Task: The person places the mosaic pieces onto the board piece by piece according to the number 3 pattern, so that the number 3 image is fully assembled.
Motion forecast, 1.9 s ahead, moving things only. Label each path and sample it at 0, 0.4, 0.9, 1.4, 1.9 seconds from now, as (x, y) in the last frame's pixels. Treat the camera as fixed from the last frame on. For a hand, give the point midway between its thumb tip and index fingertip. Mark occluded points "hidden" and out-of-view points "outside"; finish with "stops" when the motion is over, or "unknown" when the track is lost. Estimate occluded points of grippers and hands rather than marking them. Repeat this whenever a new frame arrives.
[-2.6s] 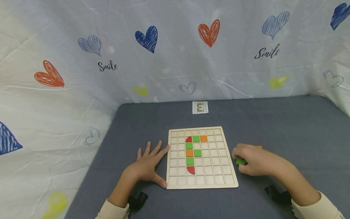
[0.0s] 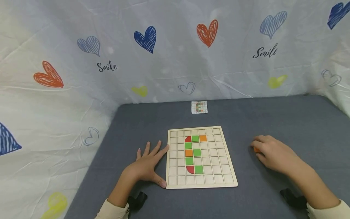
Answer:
orange square mosaic tile: (257, 149) (257, 149) (249, 153) (233, 160) hidden
right hand: (251, 152) (254, 152) (245, 155) (229, 163) unknown

